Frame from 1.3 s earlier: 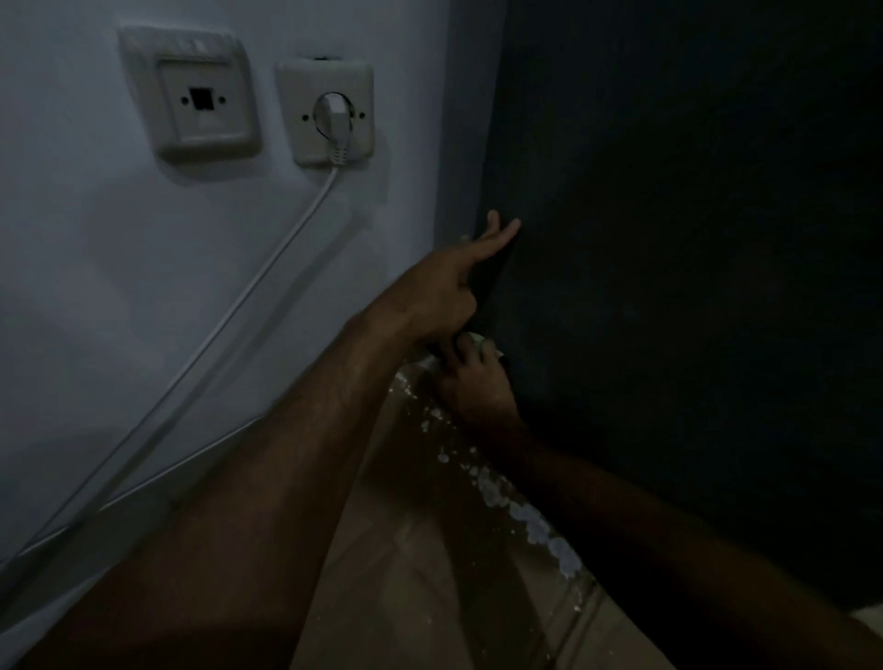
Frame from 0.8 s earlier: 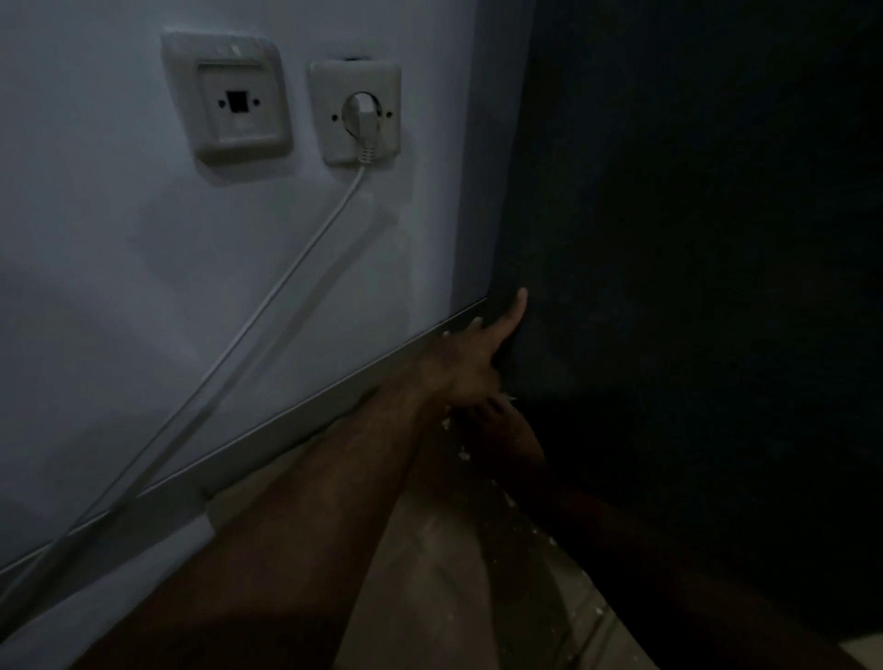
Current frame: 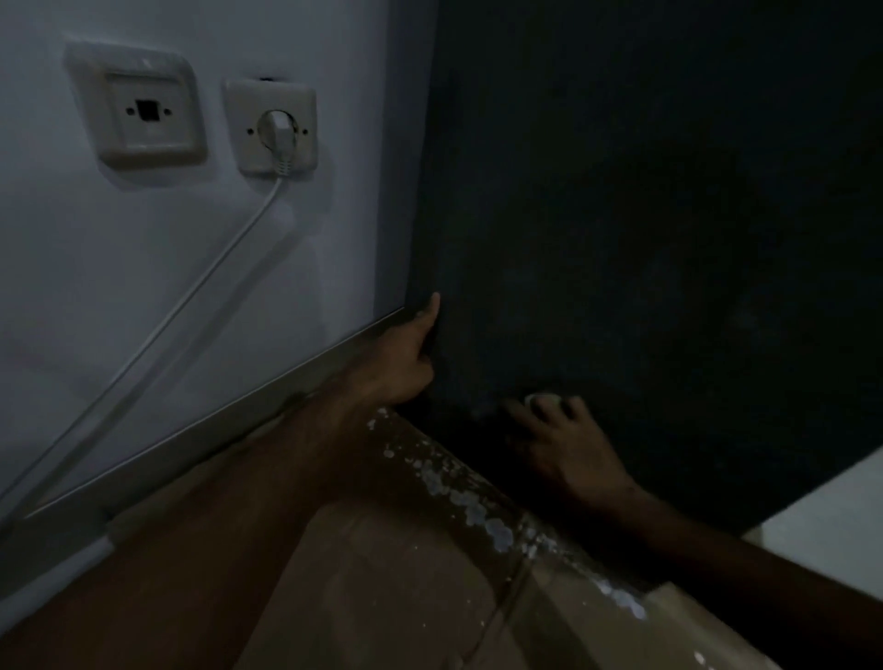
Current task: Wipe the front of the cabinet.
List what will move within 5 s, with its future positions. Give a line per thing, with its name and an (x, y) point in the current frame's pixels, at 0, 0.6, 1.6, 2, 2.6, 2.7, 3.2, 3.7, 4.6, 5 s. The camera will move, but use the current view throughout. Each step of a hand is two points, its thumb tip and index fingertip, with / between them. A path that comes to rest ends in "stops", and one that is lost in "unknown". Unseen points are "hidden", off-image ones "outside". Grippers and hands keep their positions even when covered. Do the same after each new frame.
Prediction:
gray and green microfiber cloth: (531, 407) (680, 496) (661, 380) (598, 324) (539, 320) (531, 304) outside hidden hidden hidden
left hand: (431, 359)/(433, 290) (544, 349)/(439, 297) (552, 301)/(544, 213) (505, 276)/(521, 210) (532, 272)/(514, 271) (520, 262)/(505, 246) outside unknown
right hand: (526, 458)/(519, 443) (704, 571)/(667, 514) (668, 457)/(651, 373) (579, 380)/(557, 337) (561, 266)/(563, 271) (581, 222)/(559, 243) outside unknown

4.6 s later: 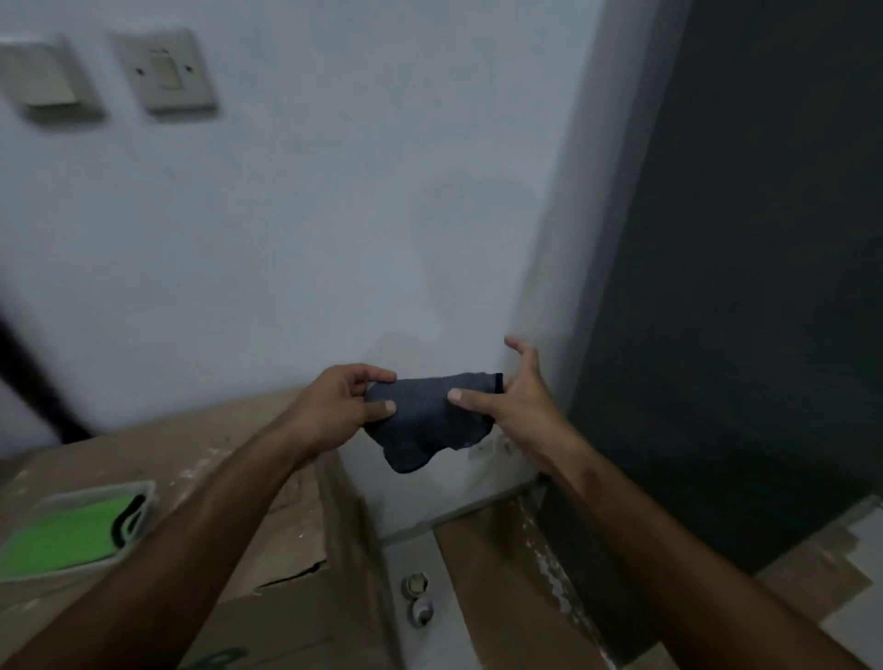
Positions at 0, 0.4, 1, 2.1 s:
gray and green microfiber cloth: (428, 414) (256, 396) (77, 413) (42, 543)
left hand: (392, 408)/(396, 380) (211, 398)/(205, 381) (37, 419)/(43, 360) (11, 540)/(17, 529)
right hand: (450, 399)/(500, 336) (288, 369)/(296, 364) (84, 396)/(128, 333) (63, 517)/(97, 511)

